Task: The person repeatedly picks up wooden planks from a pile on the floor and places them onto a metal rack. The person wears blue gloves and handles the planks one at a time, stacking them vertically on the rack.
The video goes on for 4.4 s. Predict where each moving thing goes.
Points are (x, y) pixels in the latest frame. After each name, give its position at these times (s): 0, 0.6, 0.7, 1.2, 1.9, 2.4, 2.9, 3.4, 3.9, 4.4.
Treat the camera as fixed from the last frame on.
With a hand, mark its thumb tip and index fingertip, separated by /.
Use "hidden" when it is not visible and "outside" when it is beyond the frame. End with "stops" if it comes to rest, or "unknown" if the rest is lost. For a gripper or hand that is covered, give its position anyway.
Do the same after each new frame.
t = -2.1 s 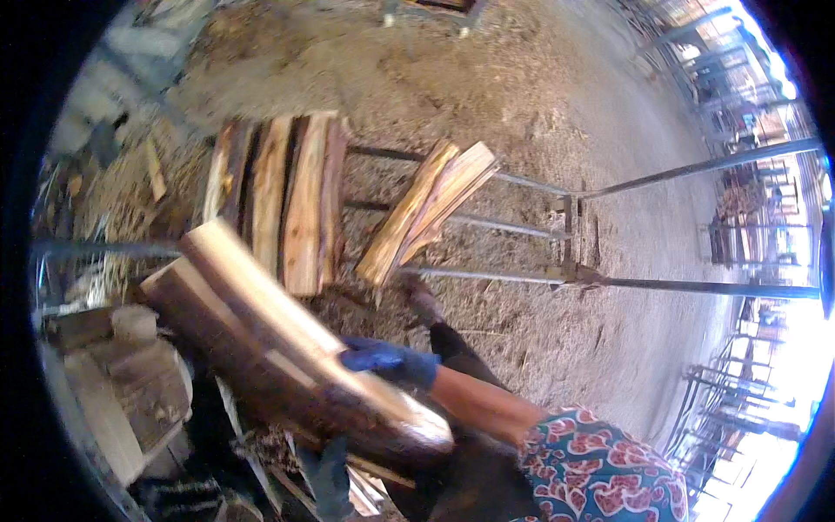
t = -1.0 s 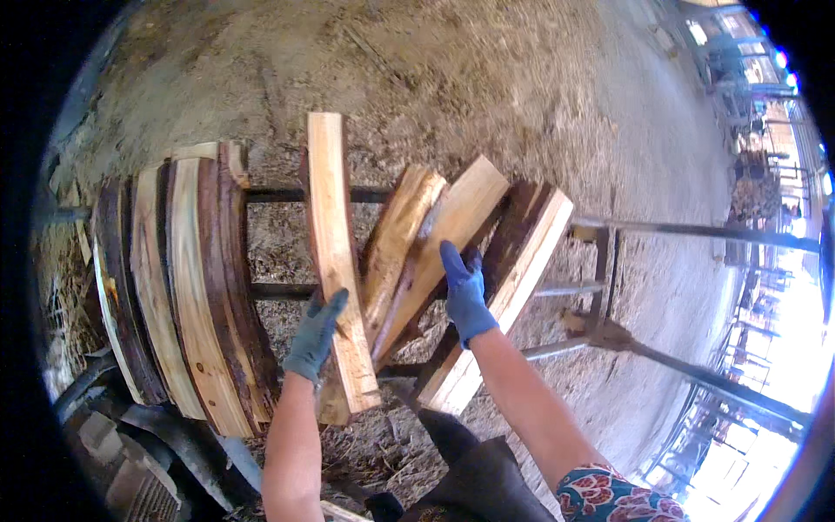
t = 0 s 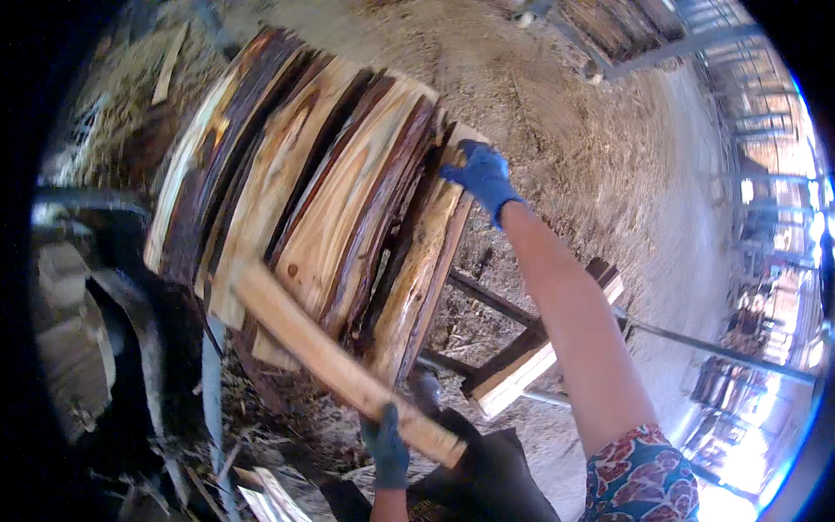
pale sawn plank bundle with dark bark: (538, 350) (538, 350) (538, 350) (538, 350) (538, 350) (538, 350) (538, 350) (538, 350) (511, 338) (491, 301)
thin pale plank: (346, 365) outside hidden hidden hidden hidden hidden hidden hidden hidden
yellowish bark-edged plank bunch: (420, 261) (400, 262) stops
sawn log with orange stripped patch: hidden hidden hidden hidden hidden hidden (447, 363) (470, 287) (460, 282) (460, 282)
thin pale plank with a knot: hidden hidden hidden hidden hidden hidden hidden (355, 242) (306, 232) (311, 254)
left hand: (384, 409)/(370, 398) outside outside unknown

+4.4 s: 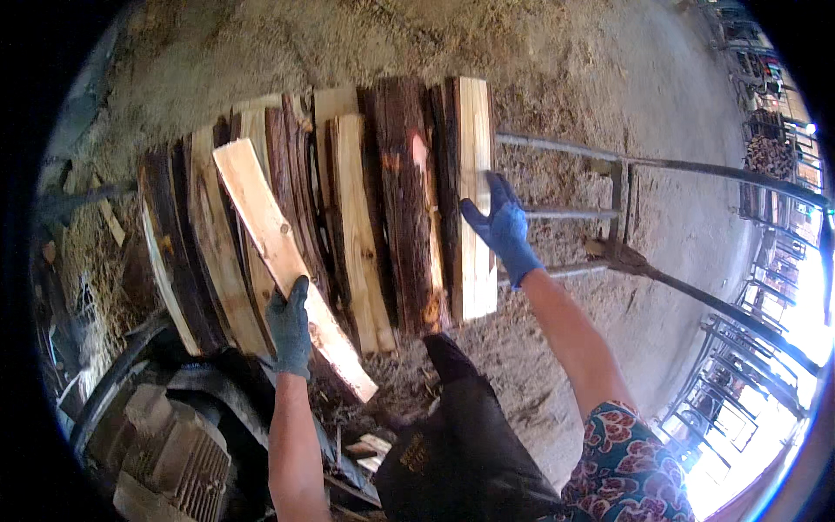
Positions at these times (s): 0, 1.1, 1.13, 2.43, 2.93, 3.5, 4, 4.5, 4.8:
pale sawn plank bundle with dark bark: (470, 202) (490, 175) stops
thin pale plank with a knot: (287, 261) outside outside hidden hidden hidden hidden hidden hidden
reddish-brown sawn log: outside outside outside outside (294, 486) (386, 204) (377, 220) (397, 199) (397, 199)
flat light orange plank: hidden hidden hidden hidden hidden (274, 264) (302, 397) (195, 513) outside
dark red bark slab: hidden hidden hidden hidden hidden (400, 202) (440, 221) outside outside
left hand: (300, 283)/(296, 282) outside outside outside outside/(310, 511) (299, 310)/(303, 294) (316, 435)/(298, 419) outside unknown
right hand: (470, 206)/(494, 178) outside outside outside outside/(351, 506) (419, 208)/(434, 193) (437, 236)/(445, 215) outside unknown

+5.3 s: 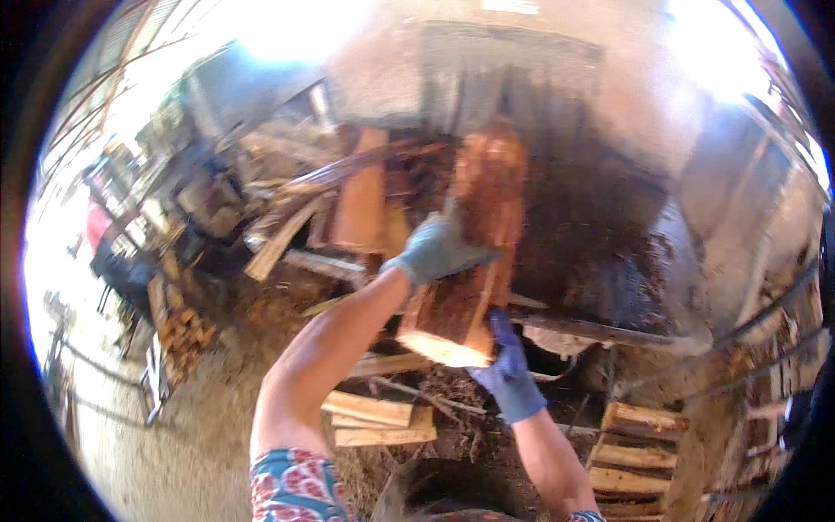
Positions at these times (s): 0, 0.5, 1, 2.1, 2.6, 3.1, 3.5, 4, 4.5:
sawn log with salmon-colored face: (470, 248) (499, 327) (489, 367) outside outside outside stops
brown bark slab: (480, 235) (399, 243) (422, 197) stops
thin pinkish plank: hidden hidden hidden outside (567, 511) (565, 492) (388, 319) (290, 130) (287, 212)
thick rough-barked sawn log: hidden hidden (486, 230) (486, 230) (486, 230) (486, 230) (486, 230) (461, 241) (486, 280)
left hand: (492, 260)/(458, 200) (385, 277)/(380, 218) (425, 370)/(451, 367) outside outside outside/(560, 521) (396, 395)/(396, 391) (318, 144)/(294, 127) (384, 331)/(396, 290)
right hand: (497, 313)/(475, 301) (544, 425)/(512, 411) (502, 477)/(481, 464) outside outside outside/(573, 520) (494, 447)/(475, 436) (468, 289)/(458, 251) (533, 343)/(535, 338)

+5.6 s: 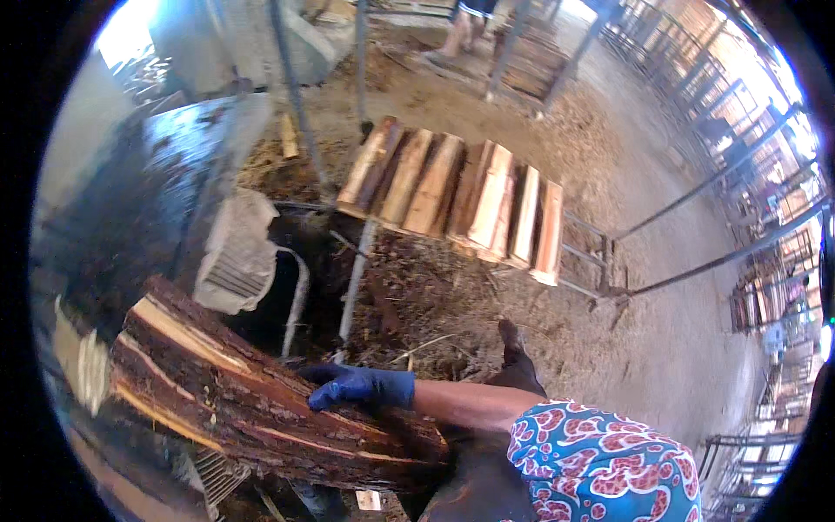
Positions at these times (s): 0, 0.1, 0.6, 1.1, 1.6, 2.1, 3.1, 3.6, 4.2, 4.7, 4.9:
thick rough-barked sawn log: (267, 398) (307, 365) (561, 222) (565, 253) (587, 248) stops
bunch of plank and bark offcuts: hidden hidden hidden (542, 218) (476, 250) (354, 441) hidden hidden hidden hidden hidden
wide yellow plank bundle with a knot: (81, 363) (81, 363) (81, 363) (81, 363) (81, 363) (81, 363) (178, 386) (305, 420) (506, 277) (578, 239) (578, 239)
thin narrow plank: hidden hidden hidden hidden hidden hidden hidden hidden (495, 221) (499, 249) (413, 369)
left hand: (288, 465)/(291, 442) (328, 442)/(328, 422) (551, 253)/(544, 254) (543, 235)/(537, 234) (496, 285)/(491, 281) (378, 440)/(360, 434) (194, 469)/(197, 428) (297, 479)/(297, 452) (534, 278)/(501, 267) (508, 260)/(502, 260) (422, 362)/(415, 363)
right hand: (311, 402)/(293, 381) (373, 358)/(342, 345) (602, 228)/(592, 229) (588, 262)/(589, 261) (519, 262)/(503, 246) (410, 430)/(386, 430) (254, 417)/(230, 393) (323, 425)/(302, 395) (548, 279)/(531, 276) (576, 247)/(580, 238) (518, 260)/(510, 257)

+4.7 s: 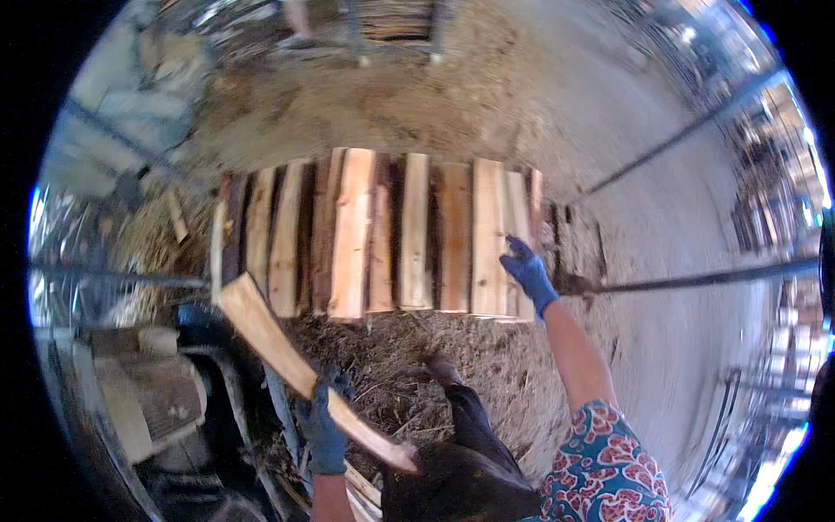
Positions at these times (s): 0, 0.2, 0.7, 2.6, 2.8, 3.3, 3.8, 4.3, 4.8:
thin narrow plank: (307, 378) (293, 484) outside hidden hidden hidden hidden hidden hidden
short pointed bark-edged offcut: hidden (275, 515) (338, 471) stops
tan sawn plank bundle: hidden hidden hidden outside outside (460, 282) (469, 243) stops
short thin orange board: hidden hidden outside (248, 483) (256, 461) (280, 401) stops
left hand: (317, 395)/(320, 385) (296, 480)/(296, 475) outside outside outside (439, 394)/(426, 373) (423, 500)/(424, 501) outside/(421, 518) (421, 477)/(420, 468)
right hand: (492, 260)/(499, 241) (385, 330)/(380, 321) (144, 518)/(124, 498) outside outside (471, 298)/(469, 278) (464, 367)/(455, 358) (386, 496)/(375, 489) (338, 508)/(329, 520)

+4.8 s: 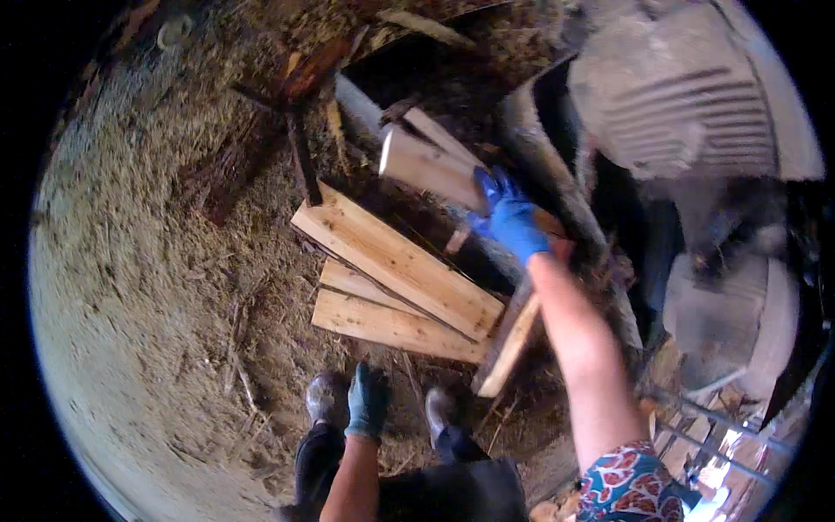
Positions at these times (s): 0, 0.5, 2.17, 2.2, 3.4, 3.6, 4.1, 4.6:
light brown plank: (450, 176) (386, 261) hidden hidden hidden hidden hidden hidden
bunch of pale flat planks: (398, 281) (398, 281) outside outside stops
orange plank bundle with dark bark: hidden hidden hidden hidden (707, 477) outside outside outside
thin bark-edged plank: hidden hidden hidden hidden (677, 510) (690, 484) outside (596, 453)
left hand: (371, 375)/(374, 370) (371, 344)/(386, 329) (710, 491)/(698, 474) (731, 487)/(719, 466) (726, 456)/(703, 441) (663, 514)/(653, 496) outside (595, 461)/(579, 440)
right hand: (468, 215)/(476, 168) (399, 261)/(398, 227) outside outside outside/(695, 499) outside outside outside

